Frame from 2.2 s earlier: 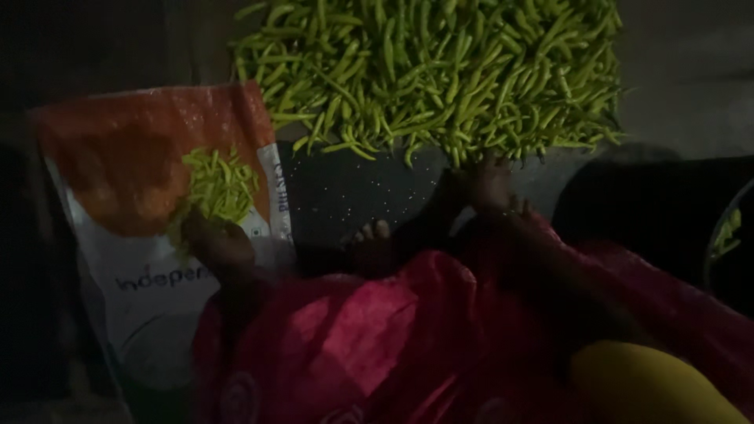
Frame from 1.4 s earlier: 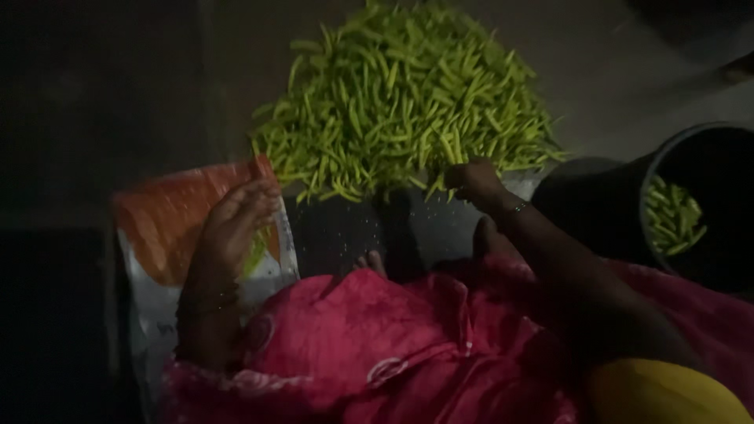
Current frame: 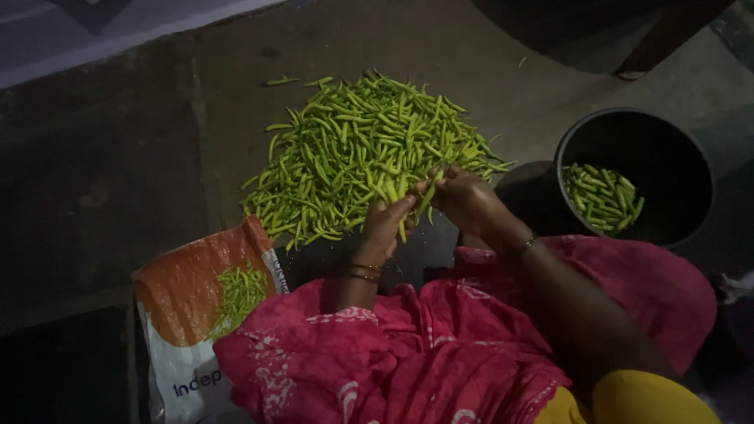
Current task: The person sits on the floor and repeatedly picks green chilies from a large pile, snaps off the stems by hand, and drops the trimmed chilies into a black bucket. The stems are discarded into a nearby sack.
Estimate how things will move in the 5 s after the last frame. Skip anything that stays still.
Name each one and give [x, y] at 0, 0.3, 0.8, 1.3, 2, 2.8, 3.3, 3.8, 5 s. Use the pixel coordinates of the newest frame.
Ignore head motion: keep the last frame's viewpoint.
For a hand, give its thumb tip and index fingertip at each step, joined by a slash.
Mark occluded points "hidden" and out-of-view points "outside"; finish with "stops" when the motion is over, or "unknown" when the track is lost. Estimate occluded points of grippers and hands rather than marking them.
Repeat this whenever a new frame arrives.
bunch of green chilies: [395, 198] [400, 195] [382, 188] [406, 200] [380, 188] [369, 188] [392, 197] [399, 192] hidden
left hand: [410, 198]/[412, 196] [416, 200]/[421, 185] [398, 193]/[402, 202] [419, 209]/[421, 207] [400, 187]/[403, 189] [384, 181]/[389, 185] [411, 198]/[417, 196] [396, 194]/[410, 188] [393, 196]/[391, 210]
right hand: [430, 191]/[423, 183] [435, 178]/[427, 174] [411, 213]/[401, 210] [426, 173]/[420, 176] [416, 192]/[414, 206] [459, 145]/[458, 148] [410, 182]/[412, 178] [423, 165]/[422, 159] [399, 190]/[403, 176]

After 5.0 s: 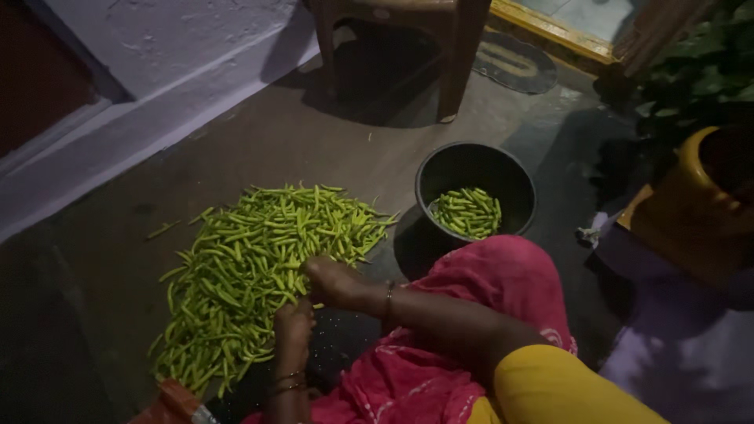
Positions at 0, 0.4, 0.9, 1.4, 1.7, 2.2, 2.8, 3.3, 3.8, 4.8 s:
green chili: hidden hidden hidden hidden hidden [323, 290] [306, 296] hidden hidden hidden
left hand: [307, 299]/[311, 313] [307, 291]/[318, 299] [306, 292]/[317, 300] [308, 288]/[311, 305] [322, 292]/[321, 274] [314, 292]/[322, 289] [290, 292]/[297, 289] [288, 309]/[292, 310] [242, 330]/[259, 331] [291, 320]/[299, 321]
right hand: [309, 292]/[306, 278] [315, 271]/[318, 260] [322, 285]/[312, 276] [339, 247]/[334, 237] [398, 198]/[402, 176] [314, 270]/[308, 262] [316, 297]/[313, 296] [325, 305]/[325, 303] [346, 302]/[346, 290] [270, 299]/[271, 296]

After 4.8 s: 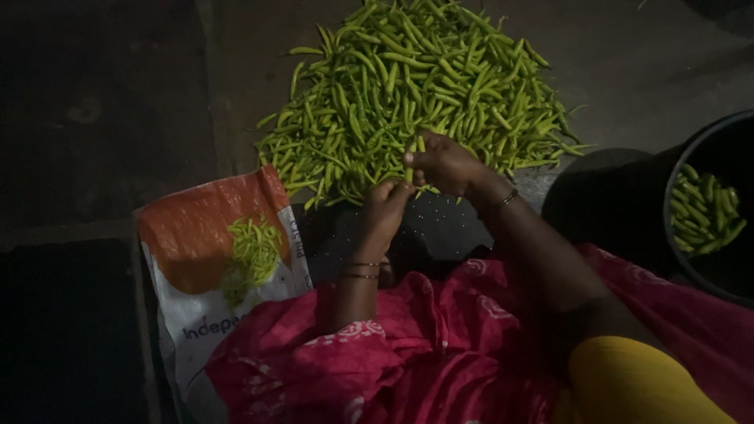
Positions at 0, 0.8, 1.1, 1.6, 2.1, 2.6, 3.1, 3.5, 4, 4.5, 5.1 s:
small handful of green chilies: [415, 159] hidden hidden [394, 167] [390, 176] [401, 177] [408, 178] [399, 151] [406, 148] [427, 130] hidden
left hand: [408, 183]/[414, 188] [350, 173]/[366, 187] [365, 172]/[377, 178] [386, 177]/[398, 187] [379, 181]/[385, 191] [356, 175]/[364, 188] [385, 188]/[387, 185] [401, 189]/[392, 193] [388, 183]/[387, 191] [385, 170]/[388, 187] [371, 154]/[389, 171]
right hand: [406, 153]/[408, 149] [451, 115]/[460, 110] [428, 144]/[438, 135] [398, 159]/[387, 149] [373, 176]/[374, 168] [396, 205]/[397, 191] [403, 176]/[405, 169] [398, 151]/[401, 152] [400, 162]/[403, 139] [411, 133]/[416, 142] [454, 112]/[451, 105]

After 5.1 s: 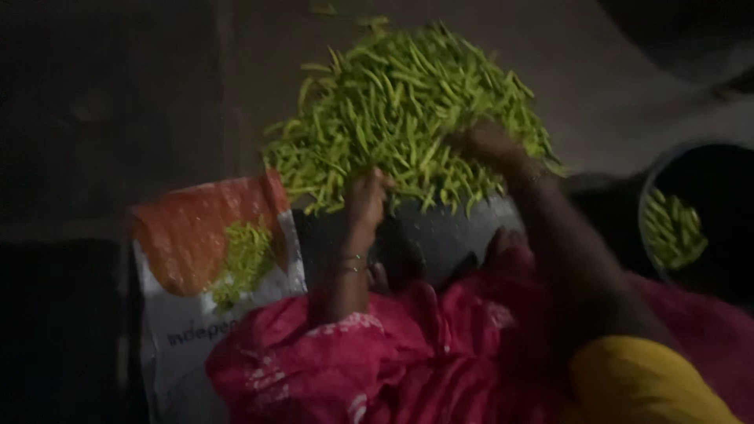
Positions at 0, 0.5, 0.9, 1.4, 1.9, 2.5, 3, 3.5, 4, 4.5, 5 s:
small handful of green chilies: hidden hidden hidden [398, 192] [392, 191] [389, 193] [395, 183] [403, 166] [398, 164] [417, 152] [411, 158]
left hand: [376, 166]/[392, 183] [388, 178]/[399, 189] [380, 191]/[388, 187] [380, 191]/[381, 191] [380, 184]/[383, 178] [380, 185]/[388, 189] [387, 193]/[392, 203] [392, 190]/[390, 203] [387, 190]/[379, 205] [376, 188]/[373, 206] [377, 195]/[378, 196]
right hand: [453, 133]/[449, 128] [607, 144]/[615, 141] [408, 203]/[416, 202] [406, 194]/[403, 193] [396, 198]/[395, 190] [393, 169]/[389, 174] [399, 157]/[398, 163] [403, 181]/[399, 172] [395, 173]/[396, 164] [405, 159]/[404, 155] [435, 157]/[430, 159]

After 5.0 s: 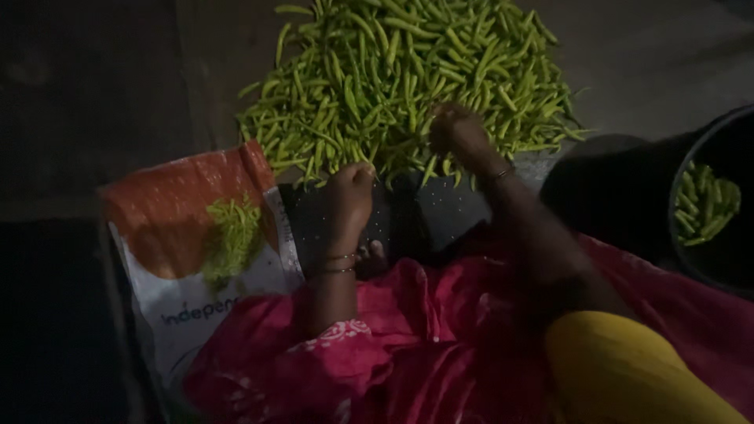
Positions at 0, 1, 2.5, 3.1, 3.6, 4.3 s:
small handful of green chilies: [409, 124] [395, 142] hidden [410, 144] [396, 142] [436, 73]
left hand: [370, 166]/[371, 166] [388, 164]/[391, 171] [367, 183]/[365, 192] [375, 172]/[378, 172] [384, 163]/[395, 175] [354, 164]/[363, 168]
right hand: [436, 118]/[430, 119] [399, 122]/[409, 134] [404, 135]/[410, 120] [414, 121]/[407, 126] [400, 143]/[392, 137] [414, 79]/[411, 80]

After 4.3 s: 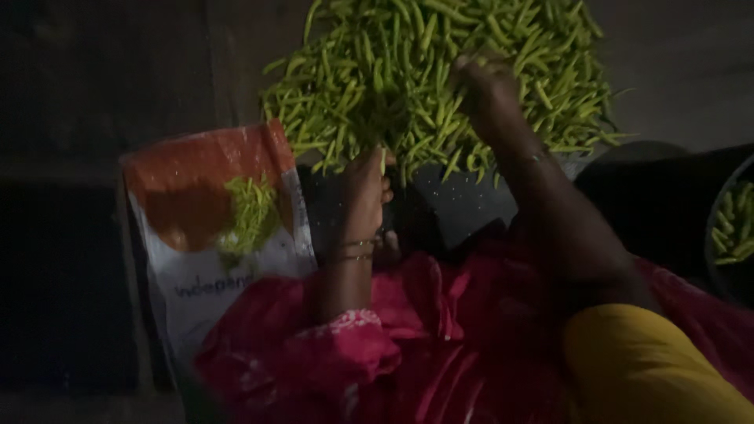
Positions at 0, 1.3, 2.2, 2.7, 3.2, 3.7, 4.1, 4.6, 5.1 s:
small handful of green chilies: [474, 62] [465, 116] [584, 104] [510, 166] [493, 179] outside hidden hidden hidden
handful of green chili stems: [383, 165] hidden hidden hidden hidden [416, 166] [328, 192] [163, 250] hidden
left hand: [377, 151]/[386, 157] [423, 134]/[427, 143] [473, 160]/[470, 165] [479, 172]/[479, 178] [455, 151]/[464, 155] [418, 134]/[426, 149] [310, 157]/[331, 160] [185, 228]/[167, 211] [214, 256]/[205, 234]
right hand: [450, 67]/[445, 68] [467, 132]/[466, 131] [552, 106]/[564, 109] [504, 157]/[502, 167] [475, 184]/[480, 175] outside [651, 135]/[650, 132] [457, 183]/[455, 181] [392, 117]/[383, 96]

